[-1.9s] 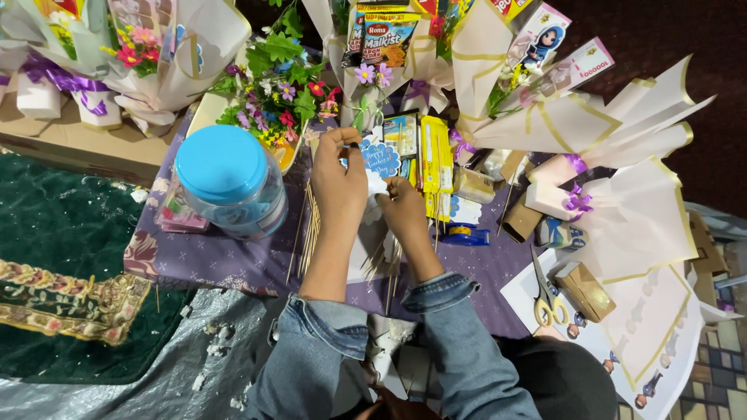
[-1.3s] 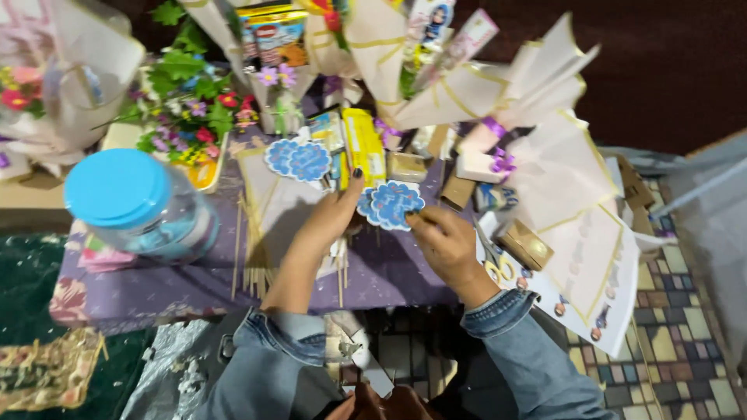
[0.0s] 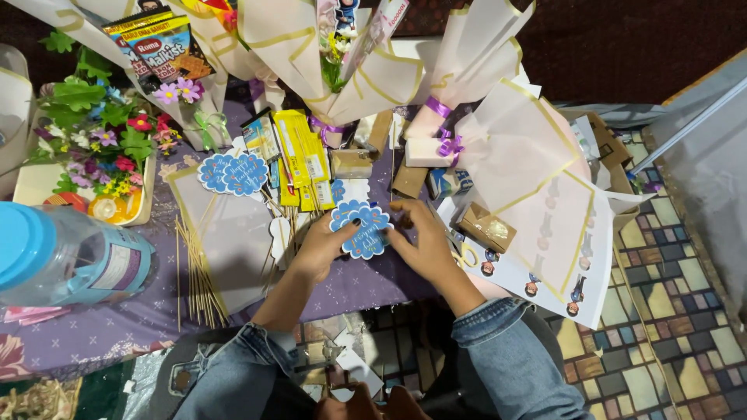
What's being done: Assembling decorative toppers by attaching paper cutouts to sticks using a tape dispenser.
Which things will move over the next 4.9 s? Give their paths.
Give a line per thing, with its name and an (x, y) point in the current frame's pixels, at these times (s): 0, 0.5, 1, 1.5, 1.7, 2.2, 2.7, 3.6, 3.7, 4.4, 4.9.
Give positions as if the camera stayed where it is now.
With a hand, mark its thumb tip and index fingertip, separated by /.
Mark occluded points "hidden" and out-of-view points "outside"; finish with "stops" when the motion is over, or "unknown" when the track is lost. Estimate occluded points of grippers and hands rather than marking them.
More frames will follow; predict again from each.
blue scalloped paper cutout with white back: (363, 231) (404, 196) (406, 213) (405, 221) (407, 215) stops
blue scalloped paper cutout with white back: (345, 220) (351, 219) (354, 221) (370, 232) (372, 236) (377, 223) (376, 225) (379, 231) (379, 230) (377, 214) (366, 203)
left hand: (357, 219)/(354, 216) (347, 209)/(345, 210) (355, 217)/(353, 217) (362, 241)/(372, 230) (363, 243)/(371, 227) (359, 210)/(356, 209) (361, 221)/(364, 224) (365, 219)/(364, 212) (361, 216)/(360, 205) (355, 224)/(361, 216) (348, 216)/(353, 209)
right hand: (389, 228)/(393, 206) (427, 197)/(430, 195) (426, 215)/(426, 212) (416, 216)/(406, 211) (384, 238)/(386, 223) (395, 228)/(393, 232) (404, 221)/(400, 209) (398, 226)/(397, 226) (395, 227)/(398, 225) (398, 221)/(401, 222) (383, 278)/(372, 266)

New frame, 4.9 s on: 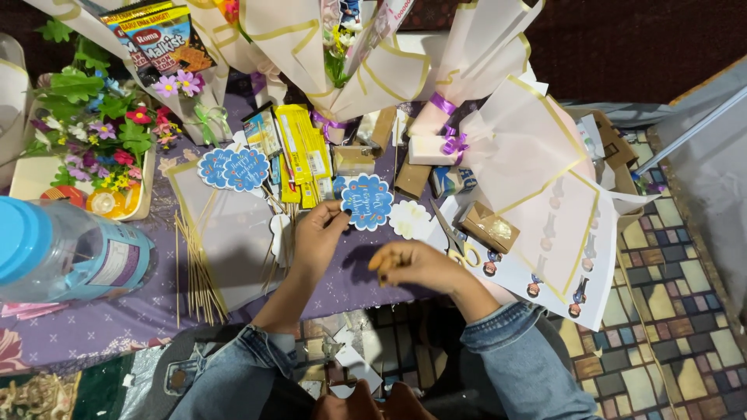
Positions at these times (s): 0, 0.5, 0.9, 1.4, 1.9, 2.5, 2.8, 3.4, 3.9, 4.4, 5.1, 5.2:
blue scalloped paper cutout with white back: (366, 202) (368, 204) (366, 232) (368, 241) (363, 232) (363, 227) (374, 222) (368, 237) (372, 246) (357, 220) (364, 203) (365, 202)
left hand: (347, 215)/(352, 208) (353, 218)/(356, 210) (369, 238)/(376, 223) (345, 215)/(368, 222) (368, 229)/(366, 224) (366, 233)/(355, 225) (363, 232)/(355, 227) (371, 242)/(367, 235) (373, 252)/(370, 246) (356, 229)/(353, 232) (373, 203)/(368, 205) (370, 201)/(363, 208)
right hand: (382, 280)/(371, 266) (368, 312)/(370, 311) (391, 232)/(386, 214) (393, 248)/(393, 245) (386, 243)/(388, 251) (384, 235)/(390, 236) (393, 226)/(398, 227) (391, 235)/(396, 237) (398, 242)/(402, 235) (393, 246)/(383, 251) (372, 201)/(375, 194) (370, 199)/(374, 196)

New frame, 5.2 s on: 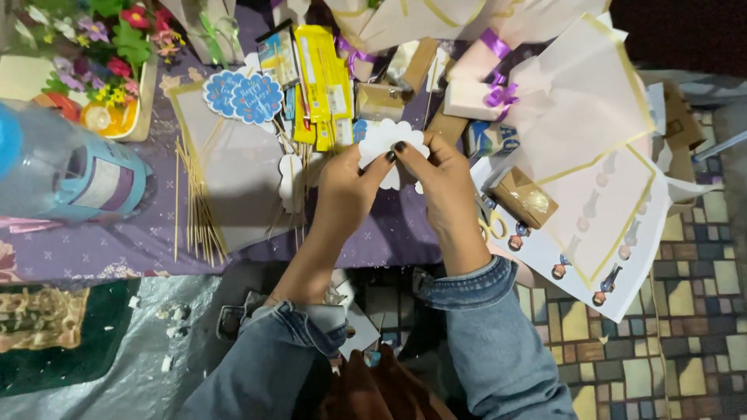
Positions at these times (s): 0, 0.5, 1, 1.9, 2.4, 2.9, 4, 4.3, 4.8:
blue scalloped paper cutout with white back: (391, 150) (391, 146) (393, 147) (394, 147) (389, 149) (392, 156) (389, 219) (383, 249) (389, 270)
left hand: (398, 149)/(387, 158) (388, 160)/(378, 164) (391, 154)/(390, 151) (389, 158)/(377, 164) (389, 159)/(382, 152) (391, 166)/(384, 154) (325, 187)/(327, 175) (334, 186)/(338, 175) (336, 180)/(344, 173)
right hand: (397, 148)/(402, 144) (392, 143)/(399, 142) (398, 148)/(398, 140) (399, 157)/(409, 137) (409, 151)/(403, 138) (406, 153)/(405, 150) (412, 227)/(401, 222) (404, 249)/(416, 253) (398, 284)/(403, 285)

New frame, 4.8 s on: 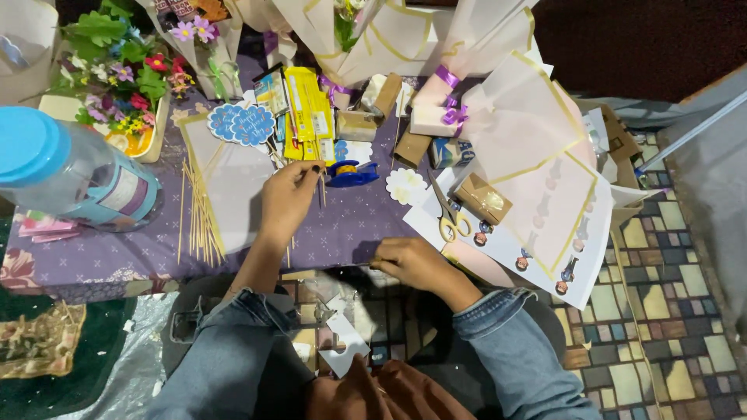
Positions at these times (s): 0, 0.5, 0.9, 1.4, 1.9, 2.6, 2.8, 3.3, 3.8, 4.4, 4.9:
blue scalloped paper cutout with white back: (366, 253) (368, 231) (360, 222) (354, 200) (355, 201) (355, 198) (355, 197) (356, 197) (362, 191) (362, 183) (366, 183)
left hand: (318, 174)/(325, 169) (296, 162)/(303, 154) (246, 151)/(252, 141) (234, 154)/(241, 145) (237, 154)/(243, 146) (271, 164)/(279, 156) (275, 164)/(284, 154) (336, 190)/(340, 187) (347, 180)/(353, 170) (342, 160)/(348, 159) (345, 179)/(352, 169)
right hand: (375, 265)/(379, 266) (380, 225)/(381, 219) (373, 218)/(378, 207) (376, 207)/(376, 211) (377, 207)/(380, 218) (375, 206)/(379, 216) (377, 204)/(382, 217) (377, 203)/(381, 209) (383, 196)/(382, 199) (370, 200)/(373, 206) (374, 195)/(379, 192)

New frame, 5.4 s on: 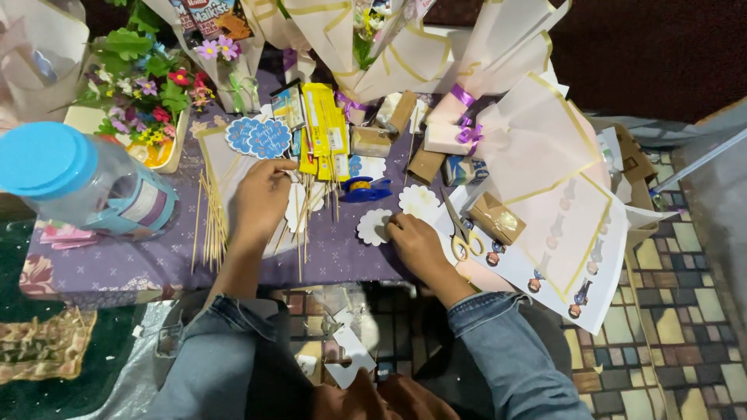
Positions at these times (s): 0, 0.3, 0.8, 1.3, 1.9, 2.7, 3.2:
thin wooden stick: (196, 228) (196, 228) (196, 228) hidden hidden (187, 210) (347, 240)
left hand: (285, 189)/(300, 174) (237, 185)/(248, 174) (185, 188)/(196, 180) (192, 206)/(194, 207) (188, 209)/(194, 210) (179, 211)/(175, 219) (331, 219)/(330, 215)
right hand: (392, 225)/(394, 234) (386, 239)/(387, 244) (389, 240)/(385, 240) (391, 238)/(383, 235) (396, 237)/(389, 237) (394, 239)/(388, 238) (382, 234)/(373, 232)

